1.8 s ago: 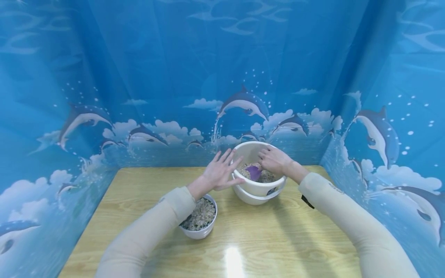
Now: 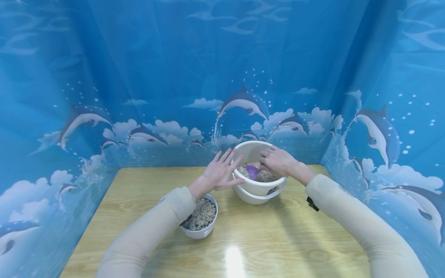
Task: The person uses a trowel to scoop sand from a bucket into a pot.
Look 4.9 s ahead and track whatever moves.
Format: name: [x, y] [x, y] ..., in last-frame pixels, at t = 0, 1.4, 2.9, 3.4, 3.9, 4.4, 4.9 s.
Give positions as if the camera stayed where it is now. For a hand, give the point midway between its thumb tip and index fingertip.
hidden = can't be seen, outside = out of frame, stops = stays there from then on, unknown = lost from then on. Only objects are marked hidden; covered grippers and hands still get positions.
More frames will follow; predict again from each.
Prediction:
purple plastic trowel: [253, 171] [257, 168] [262, 165] [262, 165] [260, 164] [257, 165] [251, 168]
right hand: [261, 168] [269, 166] [277, 163] [276, 164] [275, 164] [271, 165] [264, 167]

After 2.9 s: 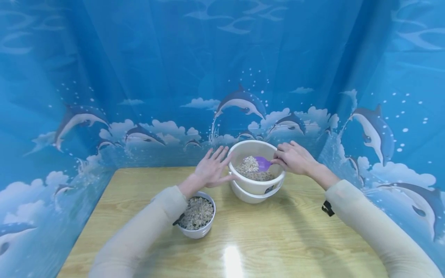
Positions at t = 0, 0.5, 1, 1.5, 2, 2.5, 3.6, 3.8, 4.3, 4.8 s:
purple plastic trowel: [259, 164] [259, 164] [258, 164] [254, 165] [248, 168] [243, 172] [229, 183] [226, 186] [220, 193] [215, 198]
right hand: [274, 162] [273, 163] [272, 163] [268, 164] [262, 166] [256, 168] [242, 178] [239, 181] [233, 187] [228, 191]

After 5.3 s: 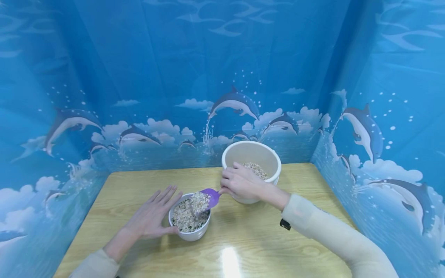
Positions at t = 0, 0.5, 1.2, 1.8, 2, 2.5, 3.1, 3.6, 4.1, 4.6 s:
purple plastic trowel: [208, 199] [207, 199] [207, 199] [205, 200] [205, 200] [203, 201] [200, 201] [197, 201] [195, 203] [193, 204]
right hand: [220, 191] [219, 191] [218, 191] [217, 191] [216, 191] [214, 191] [210, 191] [208, 191] [207, 194] [204, 195]

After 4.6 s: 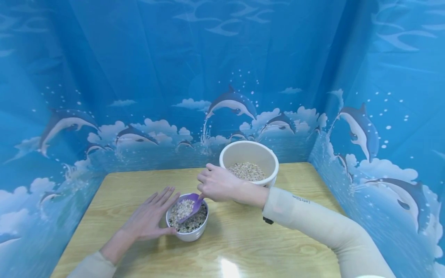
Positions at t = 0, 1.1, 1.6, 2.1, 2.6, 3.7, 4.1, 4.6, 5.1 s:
purple plastic trowel: [191, 205] [191, 205] [197, 205] [200, 205] [203, 202] [227, 184] [234, 177] [242, 167] [248, 162]
left hand: [178, 212] [178, 212] [178, 212] [178, 212] [178, 212] [186, 203] [199, 196] [214, 184] [222, 174]
right hand: [201, 196] [201, 194] [207, 192] [210, 191] [215, 186] [241, 173] [250, 167] [259, 159] [263, 155]

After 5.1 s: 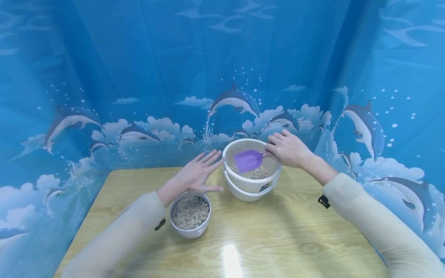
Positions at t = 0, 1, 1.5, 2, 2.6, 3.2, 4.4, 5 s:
purple plastic trowel: [250, 160] [254, 159] [256, 160] [258, 161] [261, 162] [261, 165] [259, 170] [257, 172]
right hand: [266, 154] [268, 153] [267, 154] [267, 152] [268, 151] [266, 155] [260, 163] [259, 167]

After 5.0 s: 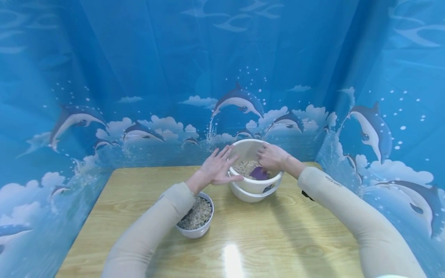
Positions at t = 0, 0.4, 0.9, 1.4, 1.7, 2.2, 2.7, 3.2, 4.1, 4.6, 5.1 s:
purple plastic trowel: [261, 173] [261, 174] [259, 174] [257, 175] [256, 175] [254, 175] [253, 174] [252, 172] [252, 167] stops

